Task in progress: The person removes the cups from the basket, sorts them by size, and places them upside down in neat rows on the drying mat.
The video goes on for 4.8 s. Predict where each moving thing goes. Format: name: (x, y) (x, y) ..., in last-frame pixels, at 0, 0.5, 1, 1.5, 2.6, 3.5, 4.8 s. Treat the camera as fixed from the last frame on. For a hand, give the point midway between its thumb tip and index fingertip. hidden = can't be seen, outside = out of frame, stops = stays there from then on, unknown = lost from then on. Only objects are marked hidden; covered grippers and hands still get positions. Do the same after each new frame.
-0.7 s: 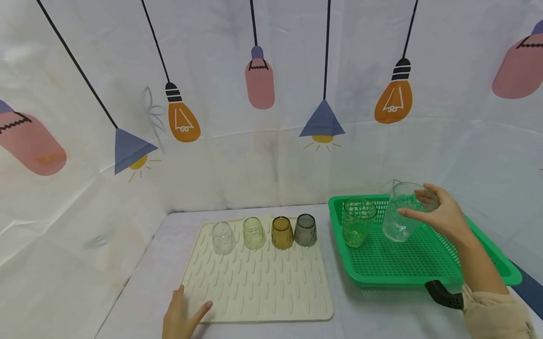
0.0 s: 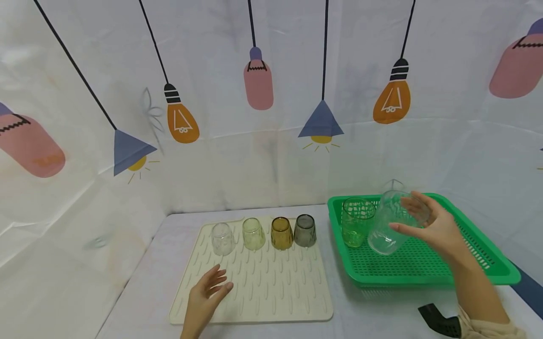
tall clear glass: (393, 222) (383, 233) (356, 242) (329, 251) (301, 263) (295, 265) (307, 260)
left hand: (224, 277) (246, 270) (266, 263) (281, 258) (303, 259) (298, 263) (280, 257)
right hand: (409, 208) (396, 221) (367, 231) (335, 241) (304, 257) (294, 267) (330, 261)

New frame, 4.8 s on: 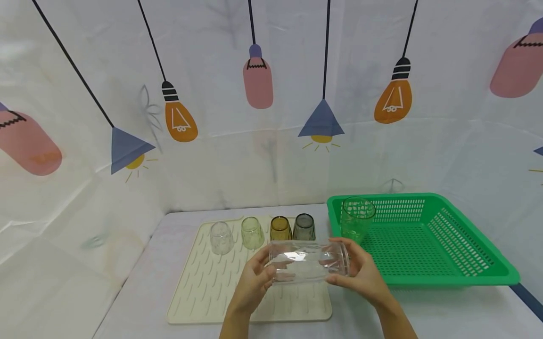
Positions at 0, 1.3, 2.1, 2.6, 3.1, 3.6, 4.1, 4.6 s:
tall clear glass: (307, 261) (310, 256) (294, 257) (275, 257) (258, 257) (242, 254) (228, 261) (219, 263)
left hand: (280, 257) (194, 315) (186, 320) stops
right hand: (331, 261) (331, 258) (316, 259) (293, 257) (271, 252) (251, 248) (233, 253) (217, 254)

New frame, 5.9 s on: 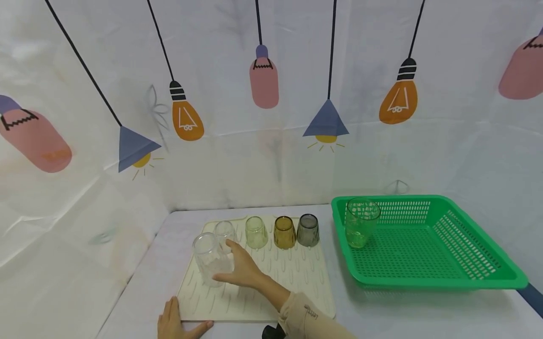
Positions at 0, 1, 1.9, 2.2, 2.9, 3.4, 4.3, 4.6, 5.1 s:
right hand: (219, 261) (268, 229) (326, 206) (350, 202) (374, 206) (369, 214) (367, 212) (367, 214) (370, 210)

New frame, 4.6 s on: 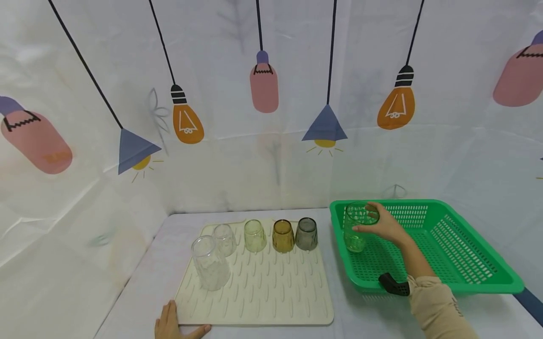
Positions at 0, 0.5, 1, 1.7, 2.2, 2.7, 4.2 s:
tall green glass: (359, 228) (361, 226) (369, 222) (367, 226) (355, 237) (336, 244) (308, 264)
left hand: (187, 321) (187, 321) (186, 318) (210, 294) (238, 280) (266, 265) (310, 260)
right hand: (365, 217) (368, 214) (377, 208) (374, 212) (358, 224) (339, 233) (311, 259)

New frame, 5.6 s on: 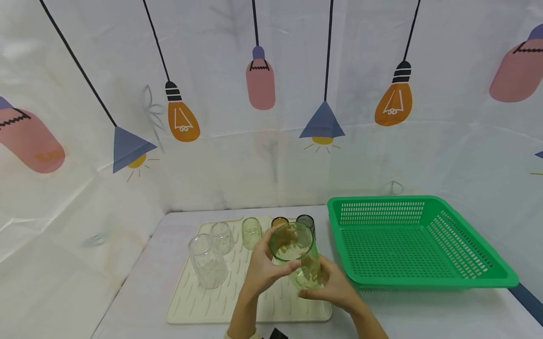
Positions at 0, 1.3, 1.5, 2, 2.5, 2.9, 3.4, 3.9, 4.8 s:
tall green glass: (298, 255) (314, 261) (314, 261) (308, 259) (301, 263) (297, 264) (289, 263) (274, 258) (256, 254)
left hand: (295, 245) (310, 281) (312, 281) (286, 296) (238, 307) (194, 319) (191, 316) (189, 321) unknown
right hand: (302, 275) (326, 240) (319, 241) (311, 241) (302, 243) (295, 244) (286, 244) (271, 242) (253, 242)

